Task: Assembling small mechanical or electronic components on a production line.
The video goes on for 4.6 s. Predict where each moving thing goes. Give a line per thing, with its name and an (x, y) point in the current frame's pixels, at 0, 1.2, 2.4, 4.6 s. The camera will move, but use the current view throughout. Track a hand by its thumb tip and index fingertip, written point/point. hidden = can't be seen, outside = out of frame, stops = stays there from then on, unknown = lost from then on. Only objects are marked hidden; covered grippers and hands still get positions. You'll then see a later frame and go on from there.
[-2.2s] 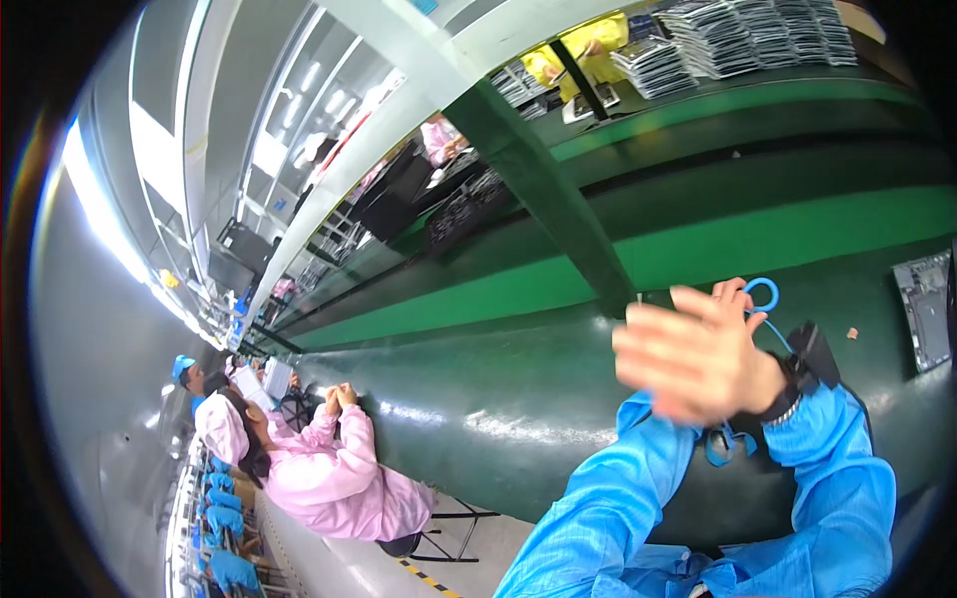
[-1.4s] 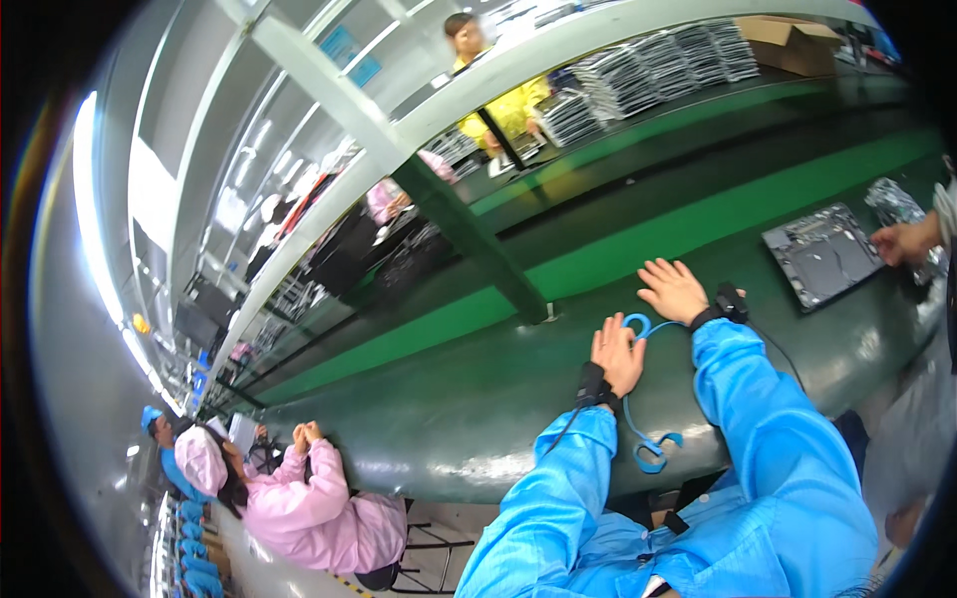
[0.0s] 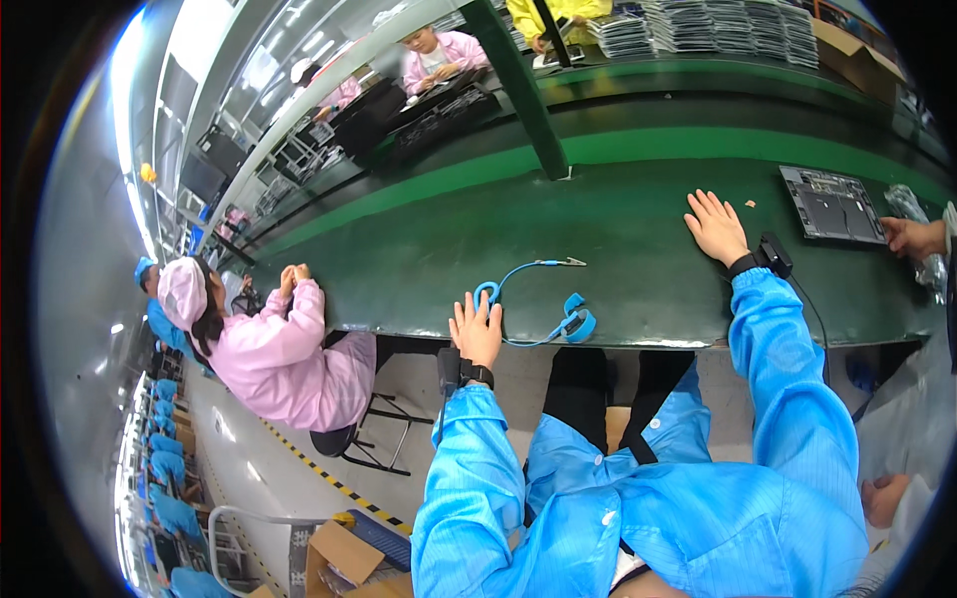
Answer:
blue anti-static wrist strap with coiled cord: (489, 293) (483, 302) (504, 493) hidden
left hand: (499, 309)/(481, 293) (490, 313)/(485, 319) (514, 493)/(517, 493) (452, 409)/(455, 412)
right hand: (689, 217)/(692, 196) (630, 368)/(625, 318) (634, 416)/(643, 419) (518, 438)/(526, 451)

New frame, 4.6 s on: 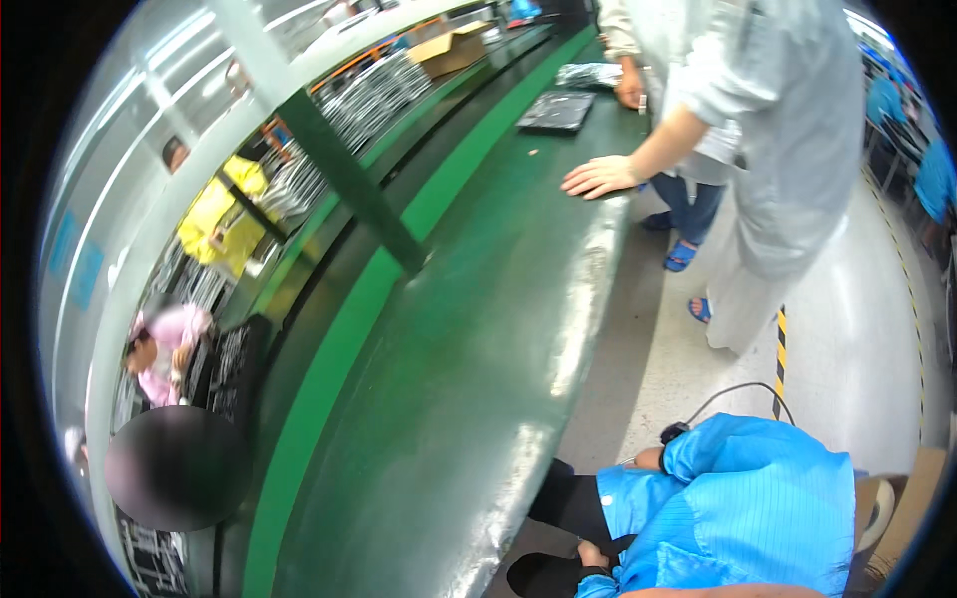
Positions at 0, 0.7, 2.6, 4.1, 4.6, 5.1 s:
blue anti-static wrist strap with coiled cord: hidden hidden (365, 414) (367, 381) (366, 420) (375, 417)
left hand: (593, 529)/(593, 530) (587, 507)/(592, 514) (361, 421)/(378, 427) (369, 403)/(377, 390) (349, 424)/(356, 412) (373, 417)/(368, 406)
right hand: (635, 469)/(647, 468) (666, 461)/(673, 461) (375, 423)/(378, 418) (369, 370)/(374, 379) (368, 385)/(380, 407) (376, 382)/(375, 390)

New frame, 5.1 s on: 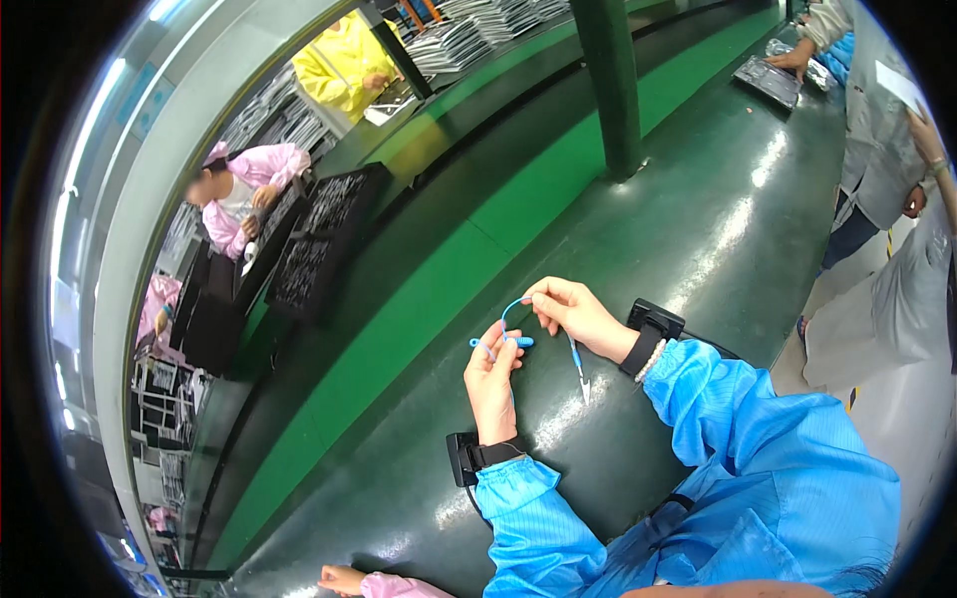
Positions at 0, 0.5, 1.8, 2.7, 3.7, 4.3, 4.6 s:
blue anti-static wrist strap with coiled cord: (511, 339) (532, 346) (529, 364) (531, 371) (527, 367) (544, 338) (535, 310)
left hand: (510, 339)/(499, 322) (490, 335)/(525, 326) (506, 331)/(520, 330) (505, 334)/(520, 337) (495, 331)/(513, 338) (495, 333)/(509, 335) (487, 336)/(501, 344)
right hand: (531, 299)/(521, 307) (534, 307)/(518, 290) (524, 332)/(514, 322) (525, 339)/(513, 329) (520, 337)/(511, 333) (574, 277)/(550, 262) (601, 250)/(588, 228)

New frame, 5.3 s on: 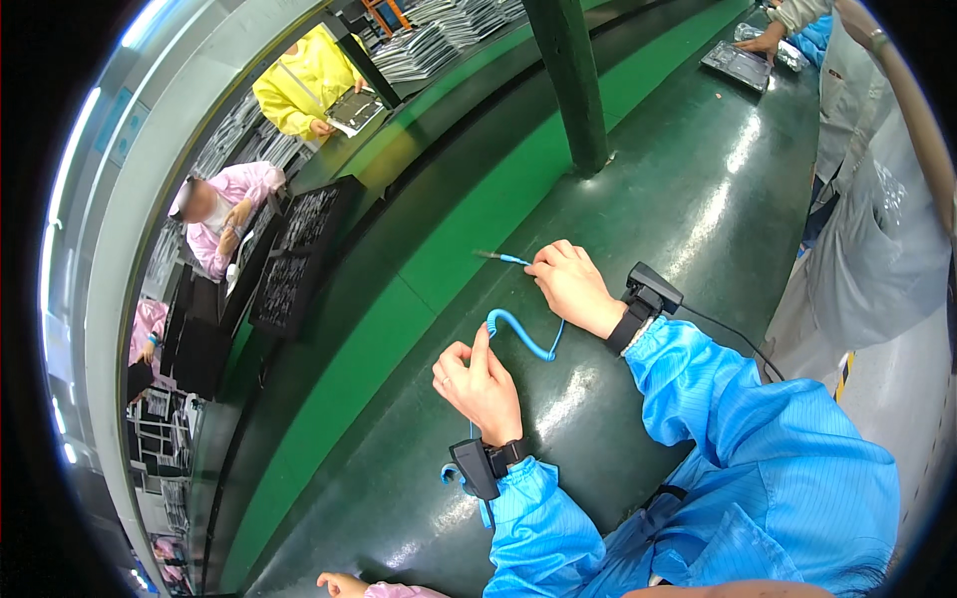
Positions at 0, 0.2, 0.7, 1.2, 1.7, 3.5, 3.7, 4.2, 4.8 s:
blue anti-static wrist strap with coiled cord: (517, 329) (514, 335) (516, 334) (517, 350) (513, 331) (482, 339) (500, 350) (478, 336) (475, 340)
left hand: (483, 350)/(483, 326) (482, 345)/(480, 334) (497, 344)/(489, 335) (488, 348)/(456, 322) (466, 346)/(442, 326) (448, 350)/(441, 334) (472, 343)/(471, 328) (486, 340)/(477, 329) (484, 341)/(477, 326)
right hand: (543, 280)/(530, 271) (538, 274)/(528, 268) (520, 297)/(494, 278) (504, 324)/(497, 313) (506, 310)/(487, 312) (503, 302)/(501, 294) (498, 318)/(494, 309) (496, 341)/(495, 333) (493, 340)/(491, 338)

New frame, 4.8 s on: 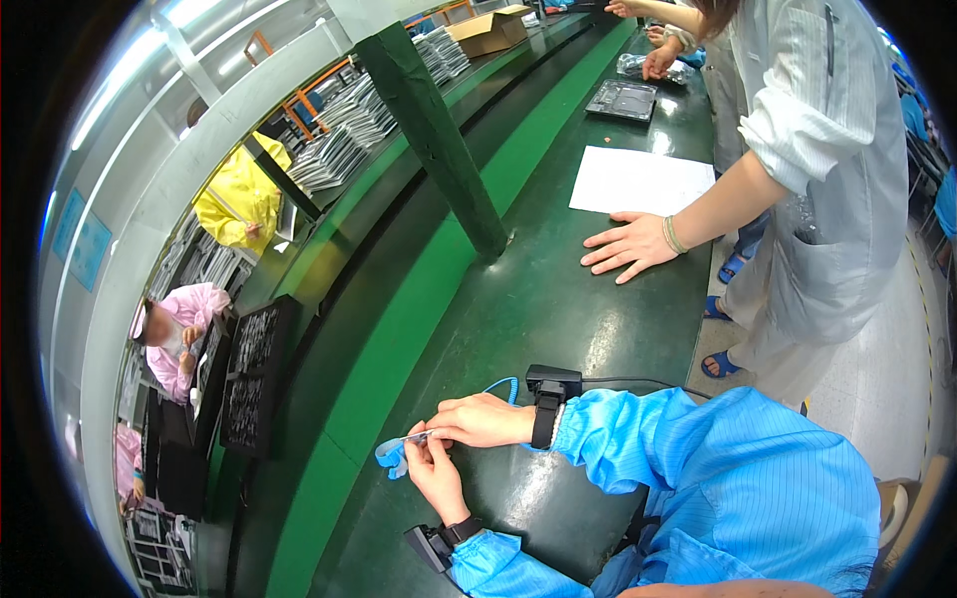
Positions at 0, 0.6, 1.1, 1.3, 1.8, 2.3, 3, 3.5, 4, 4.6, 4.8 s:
blue anti-static wrist strap with coiled cord: (423, 437) (422, 429) (424, 432) (426, 430) (429, 428) (434, 435) (491, 384) (486, 386) (491, 380) (457, 376) (456, 375)
left hand: (432, 435)/(423, 423) (428, 434)/(426, 426) (414, 435)/(417, 427) (422, 436)/(421, 431) (419, 435)/(419, 426) (414, 437)/(435, 432) (422, 430)/(436, 435) (411, 437)/(430, 449) (428, 451)/(412, 436) (429, 442)/(414, 434) (431, 439)/(410, 430)

